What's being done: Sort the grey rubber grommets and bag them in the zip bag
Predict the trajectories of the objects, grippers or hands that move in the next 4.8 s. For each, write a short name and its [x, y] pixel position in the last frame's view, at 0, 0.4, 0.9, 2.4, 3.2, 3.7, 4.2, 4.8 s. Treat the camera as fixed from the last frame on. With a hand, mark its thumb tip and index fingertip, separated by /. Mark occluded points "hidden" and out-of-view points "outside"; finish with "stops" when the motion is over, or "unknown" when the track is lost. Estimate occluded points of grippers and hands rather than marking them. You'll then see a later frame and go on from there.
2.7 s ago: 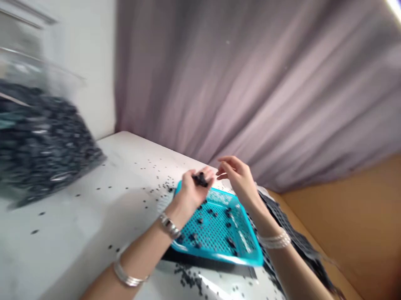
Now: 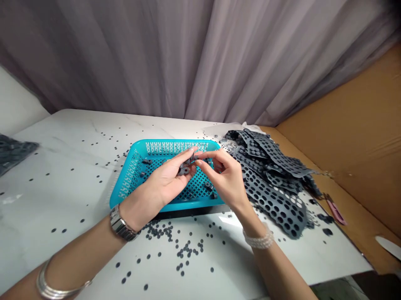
few grey rubber grommets: hidden [219, 166] [218, 165] [219, 166] [217, 167] [216, 172] [211, 175] [226, 175]
left hand: [189, 153]/[192, 145] [189, 151]/[192, 145] [184, 157]/[190, 147] [188, 153]/[195, 148] [190, 154]/[197, 149] [186, 152]/[198, 151] [182, 150]/[196, 149] [192, 159]/[198, 143]
right hand: [200, 161]/[198, 158] [203, 157]/[200, 156] [214, 153]/[218, 159] [220, 150]/[216, 160] [212, 158]/[215, 162] [195, 167]/[193, 163] [192, 170]/[190, 169] [218, 164]/[212, 159]

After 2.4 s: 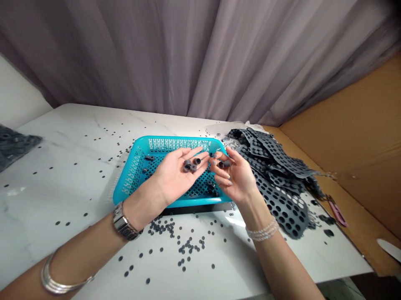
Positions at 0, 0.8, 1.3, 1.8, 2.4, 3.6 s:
few grey rubber grommets: [223, 164] [221, 165] [220, 170] [215, 173] [230, 174] hidden
left hand: [191, 151]/[198, 146] [193, 152]/[201, 147] [189, 149]/[201, 148] [185, 147]/[199, 147] [196, 156]/[201, 141] [196, 151]/[207, 145]
right hand: [224, 148]/[219, 158] [216, 156]/[219, 160] [199, 164]/[197, 161] [196, 168]/[193, 167] [222, 162]/[217, 157] [232, 156]/[231, 155]

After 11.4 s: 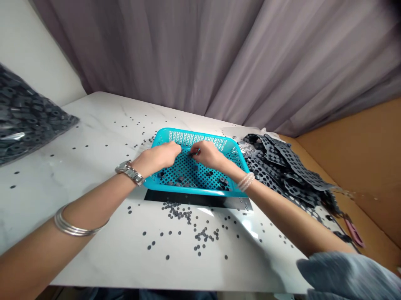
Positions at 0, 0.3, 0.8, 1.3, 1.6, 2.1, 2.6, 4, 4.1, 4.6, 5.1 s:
handful of grey rubber grommets: hidden hidden [177, 126] [164, 118] [171, 122] [188, 140] [188, 138] [196, 152] [201, 154] [187, 136] [162, 116]
right hand: [197, 156]/[190, 155] [205, 154]/[200, 151] [202, 157]/[194, 155] [200, 164]/[195, 164] [203, 188]/[200, 187] [198, 133]/[195, 134] [222, 163]/[218, 156] [218, 150]/[211, 149] [213, 148]/[204, 145] [213, 133]/[203, 127] [188, 173]/[178, 174]

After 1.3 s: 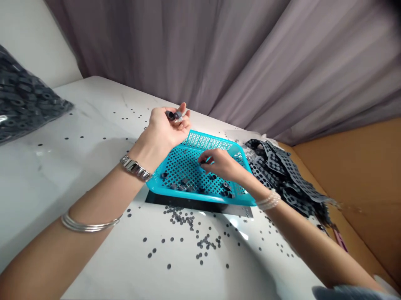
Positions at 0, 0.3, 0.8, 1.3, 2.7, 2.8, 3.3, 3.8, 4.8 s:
handful of grey rubber grommets: [174, 116] [180, 120] [196, 142] [196, 140] [203, 155] [209, 157] [196, 137] [172, 113] [173, 110]
left hand: [179, 111]/[182, 102] [185, 114]/[189, 104] [197, 132]/[198, 126] [196, 129]/[201, 125] [200, 142]/[205, 138] [204, 143]/[207, 141] [196, 127]/[198, 120] [164, 104]/[166, 92] [165, 99]/[165, 92]
right hand: [205, 167]/[199, 166] [207, 192]/[203, 191] [210, 136]/[206, 136] [226, 167]/[222, 159] [227, 155]/[219, 153] [224, 153]/[214, 149] [225, 137]/[215, 130] [192, 176]/[183, 176] [179, 157]/[172, 159]

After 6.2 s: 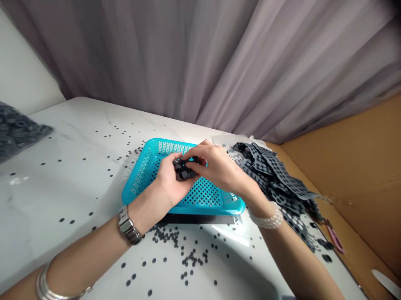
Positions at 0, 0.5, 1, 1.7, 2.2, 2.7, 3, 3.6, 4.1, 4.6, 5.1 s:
handful of grey rubber grommets: [184, 169] [191, 172] [196, 177] [191, 178] [192, 179] [196, 182] [198, 183] [198, 184] [200, 181] [194, 181] [195, 182]
grey rubber grommet: hidden [201, 165] [206, 168] [220, 163] [222, 161] hidden hidden hidden hidden hidden hidden
grey rubber grommet: hidden hidden hidden hidden hidden hidden hidden hidden [211, 165] [235, 157] [236, 173]
left hand: [185, 155]/[184, 151] [190, 156]/[188, 156] [197, 167]/[196, 153] [197, 166]/[195, 155] [198, 167]/[196, 157] [206, 168]/[208, 163] [206, 173]/[206, 168] [206, 174]/[206, 166] [209, 163]/[211, 163] [206, 167]/[209, 161] [206, 167]/[209, 163]
right hand: [193, 161]/[181, 161] [207, 165]/[201, 159] [211, 168]/[207, 165] [222, 162]/[220, 158] [226, 159]/[226, 160] [215, 167]/[212, 166] [208, 173]/[203, 168] [215, 169]/[211, 170] [217, 172]/[215, 161] [240, 154]/[231, 159] [243, 163]/[237, 165]

